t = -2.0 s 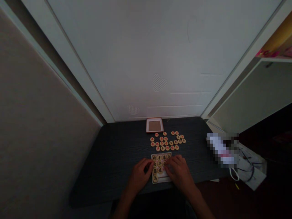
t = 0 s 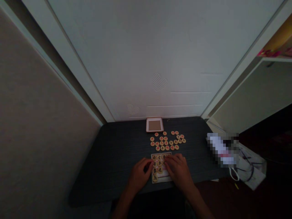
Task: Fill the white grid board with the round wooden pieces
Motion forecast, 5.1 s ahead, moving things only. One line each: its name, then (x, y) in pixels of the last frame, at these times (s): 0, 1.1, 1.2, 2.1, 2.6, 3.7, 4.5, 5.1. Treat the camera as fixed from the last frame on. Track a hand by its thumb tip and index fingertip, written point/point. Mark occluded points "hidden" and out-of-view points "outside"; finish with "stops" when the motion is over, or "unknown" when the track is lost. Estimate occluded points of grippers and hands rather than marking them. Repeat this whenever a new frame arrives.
round wooden chess piece: (184, 141) (184, 141) (184, 141) (184, 141) (184, 141) (184, 141) (185, 143) (178, 153)
right hand: (167, 163)/(164, 160) (167, 167)/(165, 164) (167, 167)/(165, 163) (179, 157)/(176, 155) (184, 151)/(182, 147) (185, 147)/(184, 141) (185, 146)/(186, 142) (180, 158)/(179, 151)

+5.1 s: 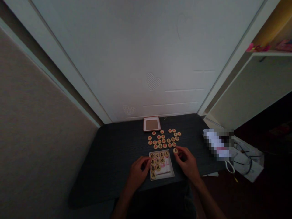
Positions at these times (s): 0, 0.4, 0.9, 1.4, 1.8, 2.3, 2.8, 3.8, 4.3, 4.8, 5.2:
round wooden chess piece: (175, 150) (165, 158) (162, 160) (162, 161) (162, 160) (163, 161) stops
left hand: (151, 161)/(152, 161) (155, 163)/(156, 161) (160, 163)/(161, 160) (161, 162)/(163, 159) (163, 162)/(164, 158) (164, 164)/(166, 158) (164, 166)/(167, 159) (163, 167)/(165, 160) stops
right hand: (177, 154)/(176, 148) (166, 163)/(166, 155) (164, 166)/(162, 159) (163, 166)/(160, 160) (164, 162)/(163, 160) (166, 160)/(166, 159) (165, 163)/(165, 161) (166, 161)/(165, 161) (165, 167)/(163, 160) stops

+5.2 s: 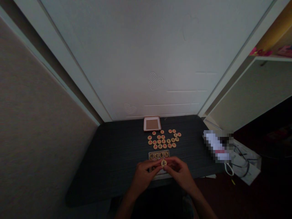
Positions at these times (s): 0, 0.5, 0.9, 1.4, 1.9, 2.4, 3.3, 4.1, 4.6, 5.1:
round wooden chess piece: (164, 163) (164, 164) (165, 164) (167, 161) (168, 161) (168, 162) (168, 160) stops
left hand: (162, 168)/(164, 161) (163, 168)/(165, 163) (163, 168)/(165, 165) (164, 167)/(165, 162) (168, 167)/(170, 160) (169, 166)/(172, 160) (168, 162)/(168, 161) stops
right hand: (165, 169)/(164, 161) (165, 169)/(165, 163) (168, 164)/(167, 164) (170, 161)/(169, 160) (170, 161)/(169, 161) (175, 158)/(173, 159) stops

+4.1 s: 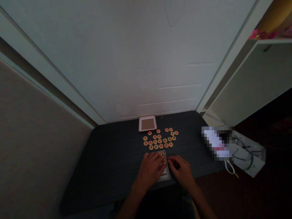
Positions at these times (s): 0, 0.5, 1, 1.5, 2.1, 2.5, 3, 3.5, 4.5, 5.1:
round wooden chess piece: (156, 147) (156, 147) (156, 147) (156, 147) (156, 147) (156, 150) (153, 153) (145, 153) (142, 153) (139, 152)
white grid board: (157, 166) (157, 166) (157, 166) (157, 166) (157, 167) (157, 168) (160, 172) (159, 171) (158, 169) (157, 168)
left hand: (164, 165)/(165, 163) (164, 164)/(165, 164) (165, 164)/(166, 163) (153, 151)/(158, 149) (151, 156)/(160, 151) (151, 158)/(160, 152) (146, 161)/(155, 156) (139, 159)/(145, 153) (142, 157)/(142, 151) (140, 154)/(139, 149)
right hand: (170, 162)/(167, 160) (170, 161)/(167, 161) (170, 161)/(168, 161) (170, 161)/(168, 161) (168, 164)/(167, 157) (169, 167)/(166, 160) (171, 170)/(168, 163) (169, 166)/(167, 159) (167, 163)/(166, 157) (167, 162)/(166, 156)

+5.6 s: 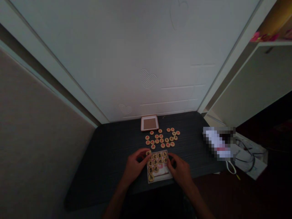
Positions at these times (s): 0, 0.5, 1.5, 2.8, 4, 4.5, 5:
round wooden chess piece: (148, 153) (151, 155) (152, 153) (153, 157) (157, 173) stops
left hand: (150, 156)/(150, 151) (152, 156)/(151, 153) (153, 156)/(153, 150) (152, 158)/(154, 153) (156, 176)/(160, 172) (158, 177)/(159, 177) (157, 175)/(160, 174)

